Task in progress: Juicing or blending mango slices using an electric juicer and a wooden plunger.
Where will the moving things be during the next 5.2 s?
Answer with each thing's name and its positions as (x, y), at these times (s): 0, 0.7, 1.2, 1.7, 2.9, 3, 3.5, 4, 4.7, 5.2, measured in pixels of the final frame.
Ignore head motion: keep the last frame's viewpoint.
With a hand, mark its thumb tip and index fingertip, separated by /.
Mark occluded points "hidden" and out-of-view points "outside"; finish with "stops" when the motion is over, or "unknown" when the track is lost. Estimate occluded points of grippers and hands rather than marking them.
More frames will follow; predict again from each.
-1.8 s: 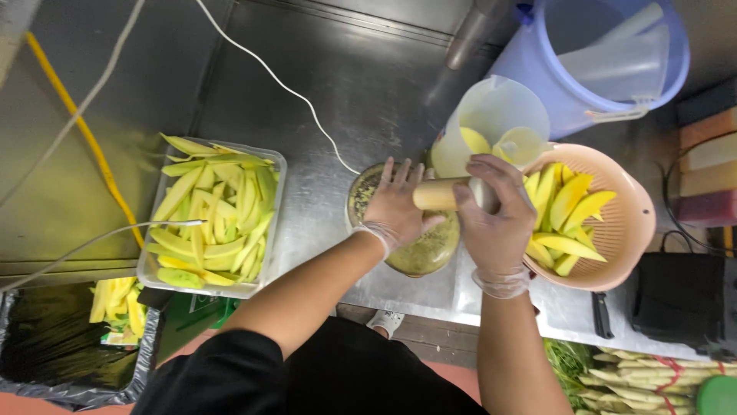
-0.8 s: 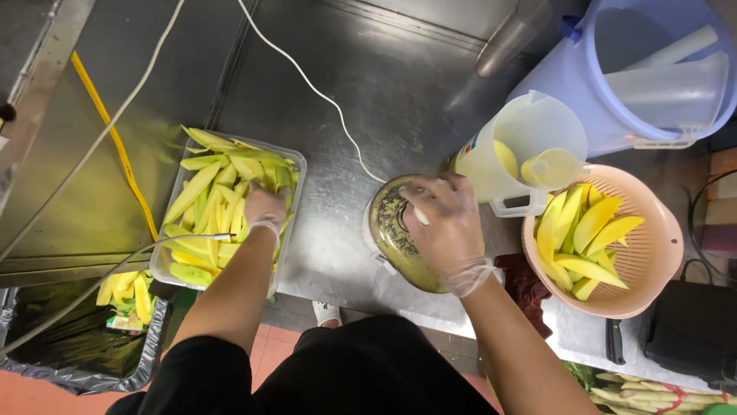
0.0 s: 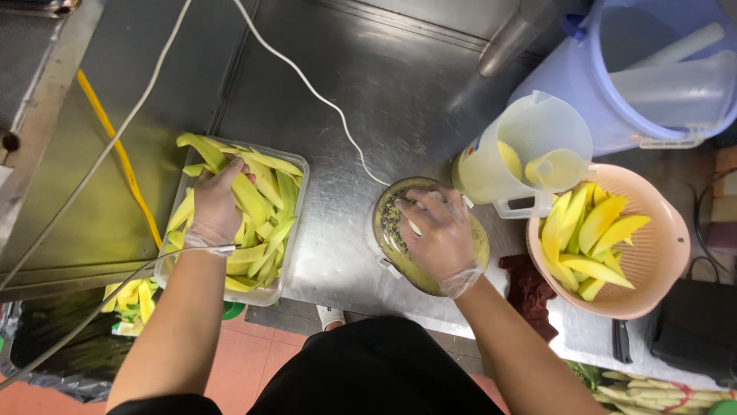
wooden plunger with white cap: (416, 226) (423, 229) (439, 232) (568, 258) (573, 260) (574, 260) (576, 262) (571, 263) (488, 178) (513, 169)
bunch of green mango slices: (234, 179) (374, 174) (403, 191) (478, 203) (481, 227) (489, 223) (470, 223) (479, 219) (479, 219) (463, 200)
small yellow mango piece: hidden hidden hidden hidden hidden hidden hidden (421, 238) (425, 239) (434, 201)
left hand: (239, 161)/(238, 159) (369, 149)/(367, 154) (385, 155)/(385, 165) (474, 201)/(469, 196) (442, 224)/(464, 210) (455, 230)/(474, 212) (438, 222)/(443, 193) (437, 217)/(432, 192) (441, 243)/(423, 230) (457, 205)/(454, 181)
right hand: (407, 214)/(401, 201) (412, 224)/(411, 211) (428, 232)/(433, 210) (569, 250)/(596, 230) (574, 253)/(601, 233) (575, 253)/(602, 234) (581, 257)/(609, 239) (579, 254)/(605, 236) (487, 153)/(493, 135) (520, 157)/(531, 142)

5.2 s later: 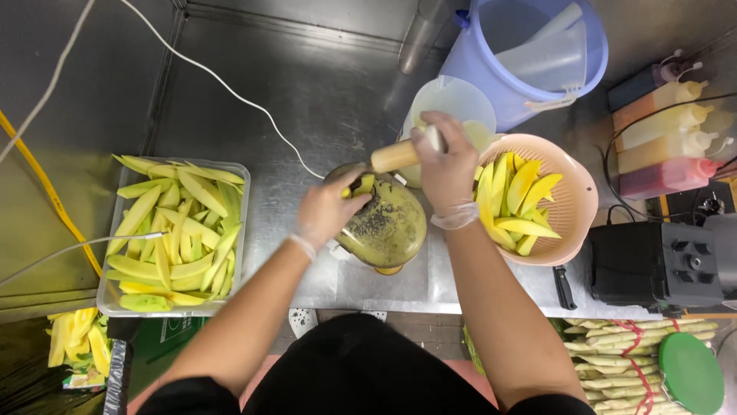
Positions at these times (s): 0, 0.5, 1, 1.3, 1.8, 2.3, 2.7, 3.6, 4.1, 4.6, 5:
wooden plunger with white cap: (405, 151) (397, 170) (378, 190) (380, 191) (405, 186) (395, 189) (391, 196) (359, 207) (357, 215) stops
small yellow mango piece: (347, 193) (342, 204) (337, 216) (334, 222) hidden hidden hidden (330, 227) (331, 226) (327, 231) (301, 213)
left hand: (368, 194)/(364, 171) (348, 195)/(360, 192) (332, 228)/(356, 210) (355, 224)/(361, 211) (360, 209)/(360, 206) (358, 215)/(358, 206) (369, 218)/(361, 205) (352, 228)/(347, 204) (345, 229)/(345, 207) (342, 233)/(344, 207) (322, 206)/(324, 186)
right hand: (410, 138)/(417, 124) (408, 150)/(416, 133) (376, 174)/(378, 154) (378, 180)/(378, 164) (408, 170)/(414, 153) (401, 173)/(407, 153) (389, 184)/(391, 165) (347, 202)/(348, 189) (345, 209)/(347, 197) (347, 213)/(347, 198) (345, 214)/(350, 190)

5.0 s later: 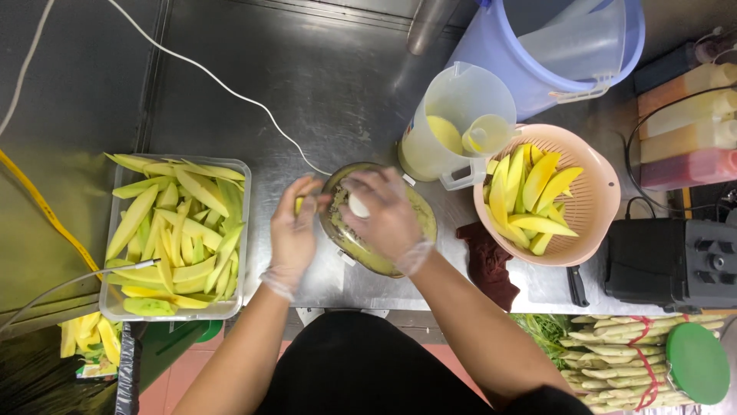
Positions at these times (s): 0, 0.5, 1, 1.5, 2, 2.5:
wooden plunger with white cap: (358, 204) (402, 194) (381, 190) (381, 190) (389, 213) (484, 213)
long pale green mango slice: (190, 227) (190, 227) (194, 234) (196, 237) (326, 240) (589, 258)
left hand: (320, 198)/(322, 177) (315, 230)/(310, 204) (231, 217)/(187, 205) (203, 224)/(177, 219) (276, 214)/(270, 207) (399, 196)/(388, 187)
right hand: (344, 207)/(348, 182) (386, 193)/(390, 174) (456, 197)/(453, 185) (423, 263)/(436, 248) (389, 228)/(390, 196) (494, 217)/(518, 182)

